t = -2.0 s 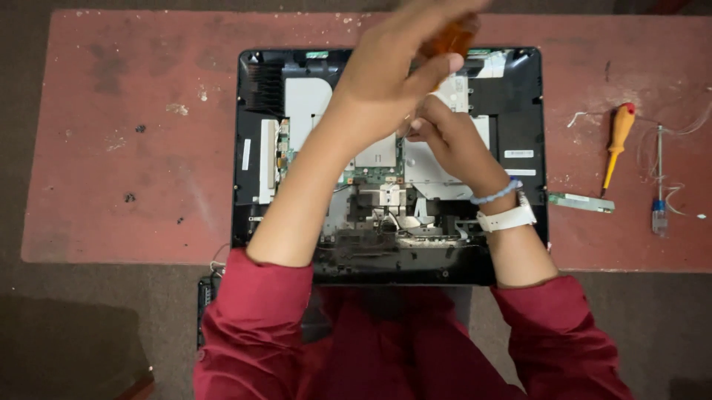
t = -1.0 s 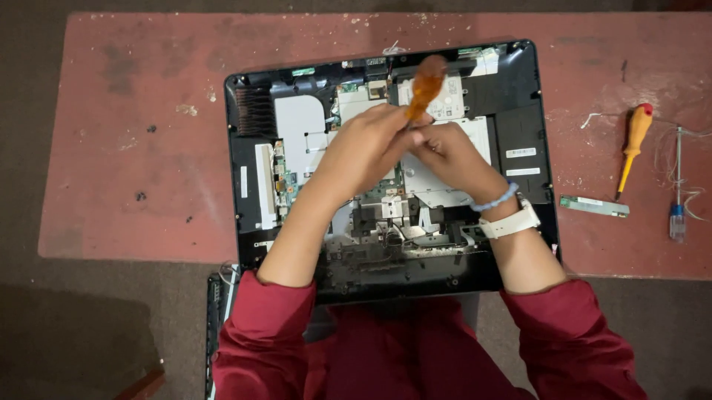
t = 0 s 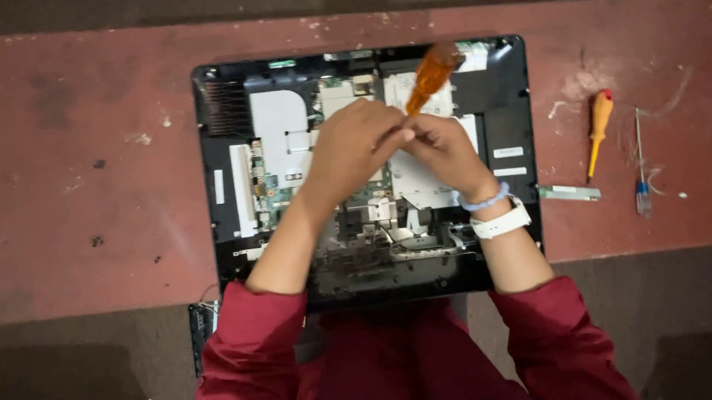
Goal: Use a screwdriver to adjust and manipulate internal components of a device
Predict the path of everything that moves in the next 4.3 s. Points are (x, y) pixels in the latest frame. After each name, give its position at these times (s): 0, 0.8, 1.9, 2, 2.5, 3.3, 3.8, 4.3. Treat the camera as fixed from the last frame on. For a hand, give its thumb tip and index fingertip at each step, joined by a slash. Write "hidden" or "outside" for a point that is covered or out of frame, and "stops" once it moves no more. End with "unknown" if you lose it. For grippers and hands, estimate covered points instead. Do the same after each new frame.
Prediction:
long screwdriver with translucent orange handle: (423, 91) (401, 100) (500, 37) (505, 35) (533, 39) (539, 37) (324, 75) (349, 78)
left hand: (415, 142)/(406, 133) (417, 131)/(387, 137) (386, 157)/(386, 141) (397, 158)/(395, 144) (327, 132)/(315, 149) (162, 192)/(148, 178) (377, 125)/(400, 132) (333, 125)/(330, 142)
right hand: (392, 136)/(393, 138) (392, 146)/(387, 145) (426, 104)/(413, 112) (429, 104)/(415, 111) (453, 93)/(446, 98) (458, 96)/(450, 94) (397, 156)/(378, 147) (384, 203)/(372, 125)

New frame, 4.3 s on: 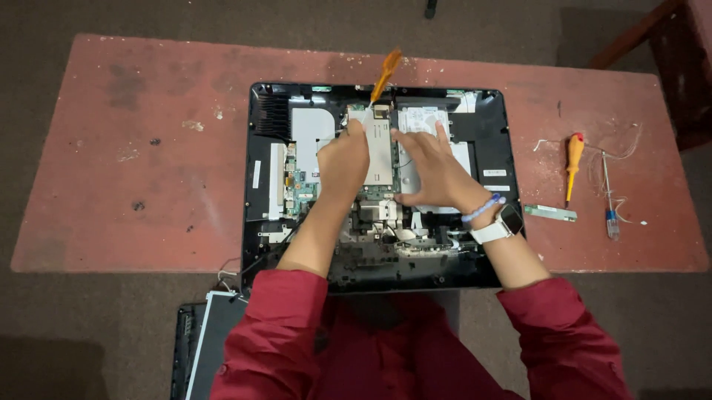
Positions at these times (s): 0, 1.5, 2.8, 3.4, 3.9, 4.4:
long screwdriver with translucent orange handle: (376, 93) (384, 107) (388, 106) (385, 99) (392, 103) (386, 99)
left hand: (359, 129)/(354, 144) (352, 135)/(355, 148) (372, 133)/(355, 146) (370, 130)/(353, 140) (372, 131)/(358, 141) (378, 142)/(359, 143)
right hand: (395, 200)/(391, 132) (394, 189)/(390, 156) (398, 211)/(394, 137) (394, 204)/(402, 155) (391, 203)/(405, 157) (449, 197)/(469, 148)

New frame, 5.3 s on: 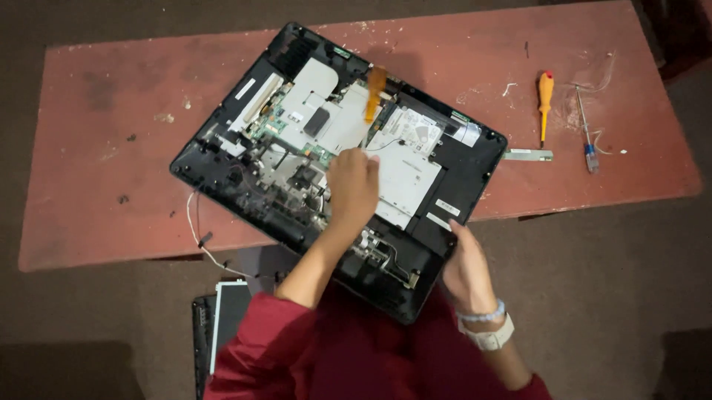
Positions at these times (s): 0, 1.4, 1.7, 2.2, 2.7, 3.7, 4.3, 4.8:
long screwdriver with translucent orange handle: (372, 111) (350, 74) stops
opened black computer chassis: (339, 167) (364, 163) stops
left hand: (375, 158)/(368, 173) (399, 195)/(383, 171) (398, 190)/(384, 174) (396, 190)/(385, 172) (394, 193)/(385, 168) (393, 180)/(388, 162) (416, 181)/(392, 155) (409, 186)/(411, 111)
right hand: (459, 226)/(454, 219) (427, 174)/(429, 151) (410, 169)/(408, 158) (414, 163)/(403, 156) (422, 145)/(413, 147) (414, 161)/(408, 161) (424, 126)/(408, 128) (500, 190)/(497, 183)

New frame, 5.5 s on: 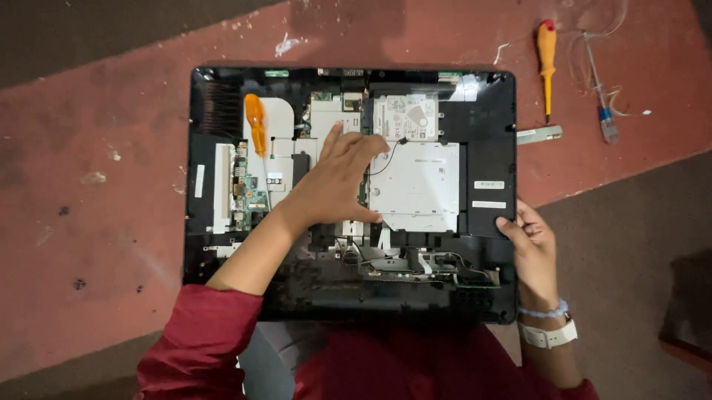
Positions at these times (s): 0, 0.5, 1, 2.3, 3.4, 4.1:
opened black computer chassis: (352, 193) (351, 191) (340, 196) (341, 190) (336, 217) (342, 248)
left hand: (389, 225)/(389, 150) (390, 221)/(380, 165) (398, 211)/(412, 161) (404, 222)/(386, 158) (371, 191)/(369, 168) (381, 165)/(375, 164)
right hand: (500, 219)/(502, 195) (501, 215)/(502, 191) (505, 182)/(493, 182) (499, 184)/(490, 191) (510, 206)/(503, 200) (525, 235)/(519, 236)

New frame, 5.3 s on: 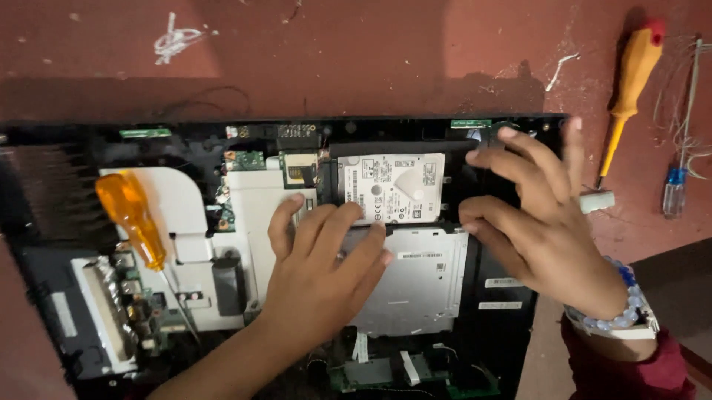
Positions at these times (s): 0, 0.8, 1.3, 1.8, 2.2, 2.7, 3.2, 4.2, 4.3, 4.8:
thin black wire: hidden (406, 231) (428, 253) (435, 260) (434, 256) (433, 242) (431, 235) hidden hidden hidden
left hand: (385, 244)/(378, 236) (358, 241)/(372, 258) (399, 277)/(398, 289) (399, 279)/(412, 302) (388, 274)/(409, 302) (412, 274)/(405, 298) (415, 294)/(416, 296) (405, 293)/(413, 305) (397, 284)/(416, 302) (331, 222)/(330, 221)
right hand: (461, 214)/(465, 221) (465, 203)/(469, 209) (474, 195)/(467, 206) (459, 208)/(457, 205) (459, 199)/(470, 215) (444, 216)/(446, 219) (449, 217)/(450, 216) (446, 216)/(449, 204) (444, 220)/(444, 213) (454, 320)/(476, 284)

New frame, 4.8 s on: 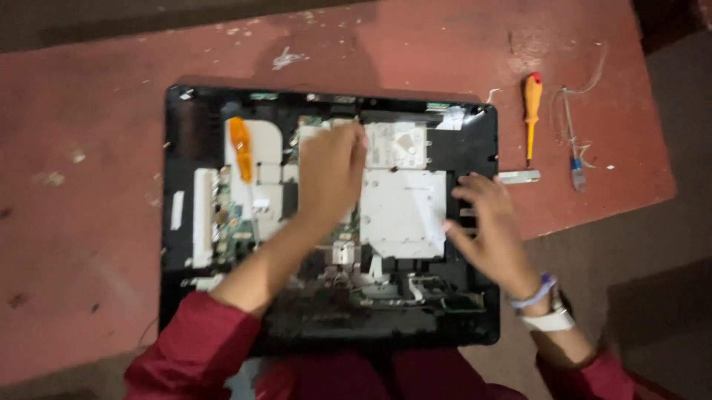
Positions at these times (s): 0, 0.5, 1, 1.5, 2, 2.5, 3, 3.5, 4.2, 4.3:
opened black computer chassis: (330, 217) (330, 217) (330, 217) (330, 217) (330, 217) (330, 217) (330, 217) (330, 217) (363, 237) (362, 263)
silver optical drive: (404, 213) (405, 217) (419, 212) (441, 220) (530, 216) (654, 127) (658, 114) (648, 154) hidden hidden
left hand: (365, 139)/(363, 144) (339, 220)/(333, 192) (343, 217)/(338, 190) (437, 284)/(409, 225) (430, 269)/(413, 225) (420, 260)/(416, 223) (427, 282)/(425, 250) (274, 360)/(255, 355) (132, 368)/(133, 354) (151, 362)/(166, 338)
right hand: (443, 225)/(454, 191) (360, 250)/(349, 188) (385, 257)/(381, 200) (525, 247)/(515, 228) (570, 251)/(561, 239) (618, 160)/(624, 169) (638, 148)/(626, 160) (652, 215)/(652, 220) (502, 302)/(511, 285) (510, 350)/(524, 331)

